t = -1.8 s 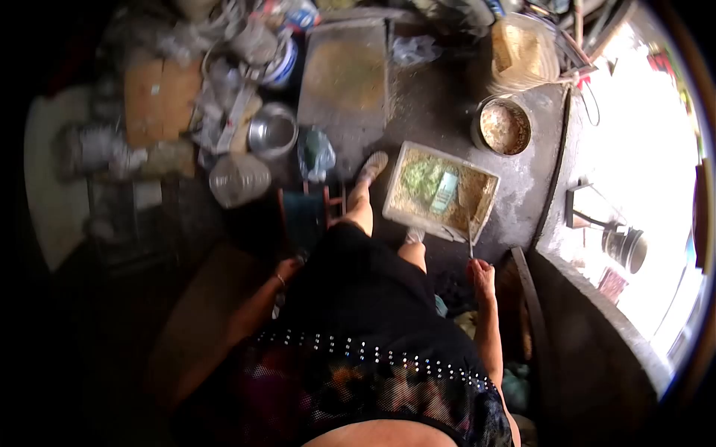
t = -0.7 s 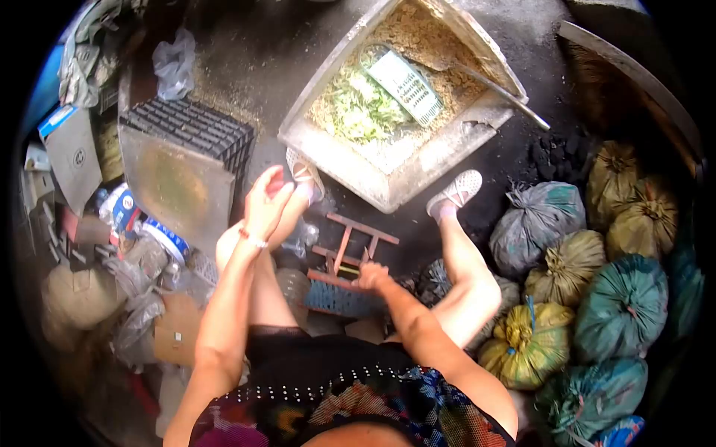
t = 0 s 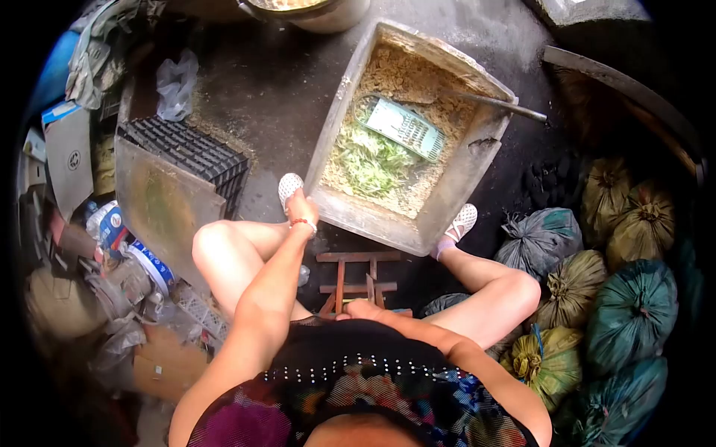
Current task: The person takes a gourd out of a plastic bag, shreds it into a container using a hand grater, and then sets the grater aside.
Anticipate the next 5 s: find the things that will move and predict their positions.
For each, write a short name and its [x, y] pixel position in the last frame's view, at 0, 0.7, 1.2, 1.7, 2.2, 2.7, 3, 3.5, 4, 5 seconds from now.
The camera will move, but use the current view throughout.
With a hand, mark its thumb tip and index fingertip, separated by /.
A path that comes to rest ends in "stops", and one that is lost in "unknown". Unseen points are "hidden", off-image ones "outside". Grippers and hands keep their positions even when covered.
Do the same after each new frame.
small wooden folding stool: [356, 284] [355, 280] [363, 272] [352, 266] [342, 261] stops
translucent plastic bag: [302, 276] [302, 276] [302, 276] [302, 276] [263, 257] [266, 256] [264, 264] [268, 286] [255, 268] [229, 272]
large green gourd: [234, 353] [234, 353] [234, 353] [234, 353] [235, 280] [233, 275] [225, 285] [246, 323] [233, 287] [235, 233]
left hand: [308, 200]/[302, 194] [317, 206]/[311, 202] [324, 190]/[318, 191] [218, 313]/[216, 307] [270, 263]/[265, 270] [267, 258]/[257, 273] [251, 268]/[254, 271] [256, 301]/[265, 296] [267, 278]/[265, 276] [241, 209]/[252, 208]
right hand: [338, 320]/[350, 316] [374, 315]/[372, 310] [382, 304]/[387, 302] [390, 236]/[395, 237] [401, 267]/[406, 268] [396, 262]/[403, 264] [395, 254]/[399, 255] [264, 353]/[255, 338] [272, 319]/[271, 306] [216, 344]/[215, 330]

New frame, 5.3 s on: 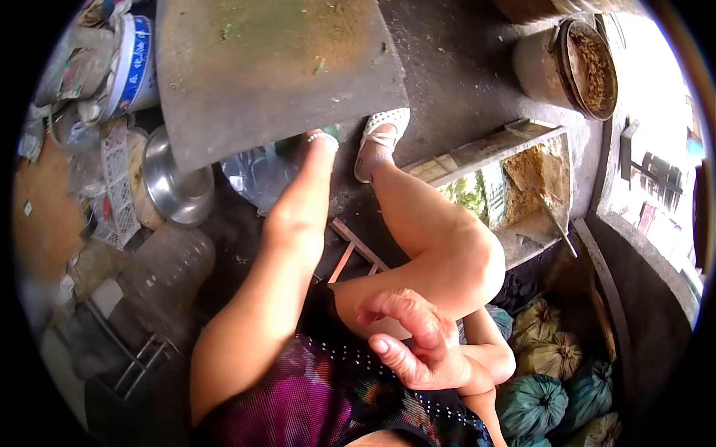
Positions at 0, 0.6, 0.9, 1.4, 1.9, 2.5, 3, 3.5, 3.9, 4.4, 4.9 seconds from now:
large green gourd: [304, 140] [289, 186] [282, 272] [252, 357] [255, 328] [323, 399] [487, 319] [459, 289] [468, 287] [449, 295] [456, 308]
pale green flat hand grater: [493, 192] [493, 192] [493, 192] [493, 192] [493, 192] [493, 192] [493, 192] [487, 188] [488, 220] [451, 243] [459, 236]
left hand: [308, 123]/[310, 131] [257, 187]/[298, 187] [242, 343]/[283, 287] [228, 383]/[239, 322] [226, 380]/[229, 325] [270, 427]/[327, 377] [500, 290]/[483, 268] [484, 157]/[485, 142] [473, 230]/[481, 215] [471, 235]/[458, 253] [470, 240]/[473, 250]
right hand: [368, 338]/[370, 304] [355, 344]/[352, 324] [343, 296]/[353, 245] [298, 410]/[290, 351] [286, 315]/[274, 304] outside/[365, 387] [497, 346]/[488, 320] [483, 313]/[466, 293] [484, 310]/[471, 290] [465, 307]/[454, 295] [473, 311]/[465, 299]

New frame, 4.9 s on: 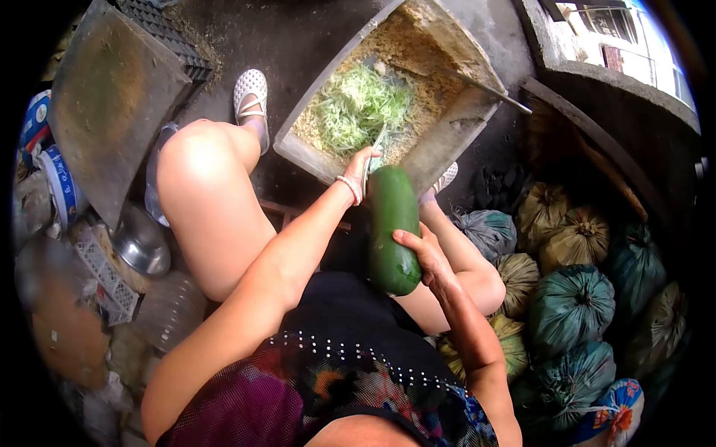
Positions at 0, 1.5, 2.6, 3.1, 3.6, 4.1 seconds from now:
large green gourd: [394, 230] [385, 173] [397, 184] [399, 181] [386, 167] [396, 174]
pale green flat hand grater: [376, 154] [361, 148] [371, 147] stops
left hand: [374, 150]/[389, 160] [358, 146]/[365, 159] [369, 144]/[374, 156] [369, 144]/[380, 153] [369, 158]/[380, 161] [370, 156]/[378, 167]
right hand: [396, 225]/[396, 215] [380, 178]/[395, 171] [386, 192]/[413, 171] [388, 190]/[419, 171] [383, 179]/[404, 169] [403, 184]/[410, 177]

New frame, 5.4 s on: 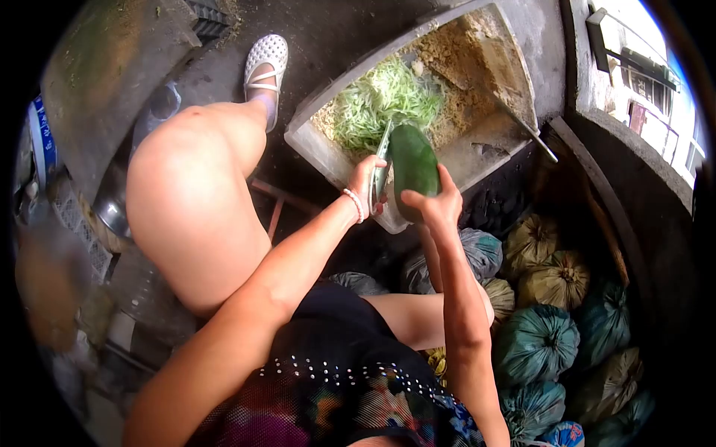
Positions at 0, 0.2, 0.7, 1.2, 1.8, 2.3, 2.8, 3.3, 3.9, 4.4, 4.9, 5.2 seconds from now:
large green gourd: [414, 168] [418, 189] [415, 206] [413, 204] [410, 162] [416, 166] [426, 165] [425, 212] [417, 195] [412, 182] [416, 171] [414, 208]
right hand: [409, 201]/[439, 173] [414, 230]/[444, 192] [411, 244]/[443, 202] [409, 245]/[441, 200] [401, 190]/[436, 166] [413, 180]/[433, 164] [428, 182]/[467, 173] [431, 246]/[458, 221] [423, 231]/[445, 211] [414, 215]/[440, 198] [417, 202]/[440, 192] [415, 240]/[444, 216]

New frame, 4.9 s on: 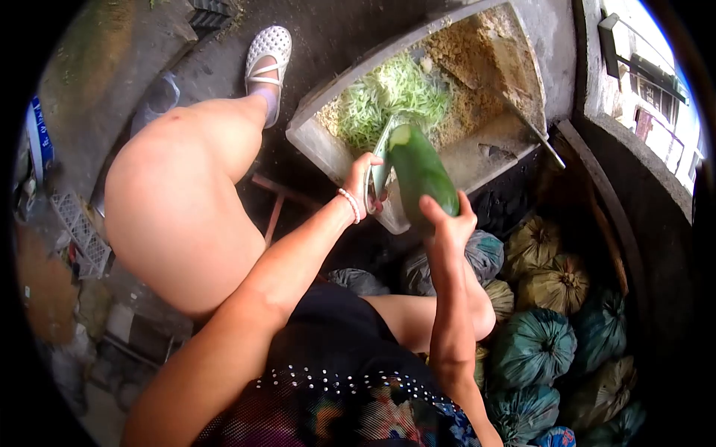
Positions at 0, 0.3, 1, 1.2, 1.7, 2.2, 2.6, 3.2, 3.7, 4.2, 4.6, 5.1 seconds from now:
large green gourd: [422, 173] [420, 213] [422, 163] [421, 212] [418, 205] [423, 158] [426, 163] [421, 192] [422, 186] [421, 170] [415, 192] [418, 180]
right hand: [423, 206]/[446, 195] [420, 247]/[450, 221] [418, 198]/[446, 184] [413, 250]/[457, 216] [408, 245]/[453, 210] [423, 183]/[456, 175] [462, 183]/[439, 176] [423, 230]/[448, 212] [423, 214]/[444, 201] [421, 197]/[436, 190] [418, 226]/[439, 208] [420, 211]/[434, 198]

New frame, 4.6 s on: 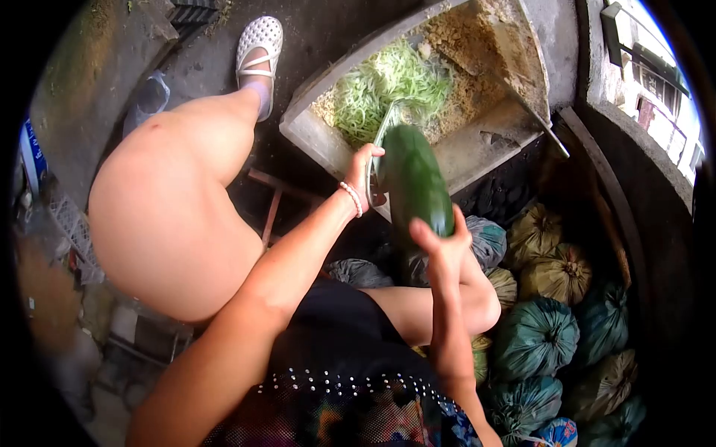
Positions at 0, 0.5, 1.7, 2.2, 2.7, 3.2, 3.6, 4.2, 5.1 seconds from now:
large green gourd: [416, 184] [419, 172] [429, 177] [426, 173] [421, 173] [422, 157] [421, 169] [423, 160] [428, 156]
pale green flat hand grater: [379, 143] [381, 143] [393, 147] [392, 147] [383, 146] stops
left hand: [381, 146]/[393, 161] [380, 147]/[393, 159] [394, 156]/[392, 169] [392, 155]/[394, 172] [383, 142]/[394, 161] stops
right hand: [420, 220]/[441, 200] [421, 205]/[436, 190] [430, 198]/[445, 191] [438, 181]/[449, 177] [413, 212]/[454, 186] [415, 191]/[448, 171] [421, 201]/[448, 179] [416, 186]/[446, 170] [421, 190]/[450, 166]

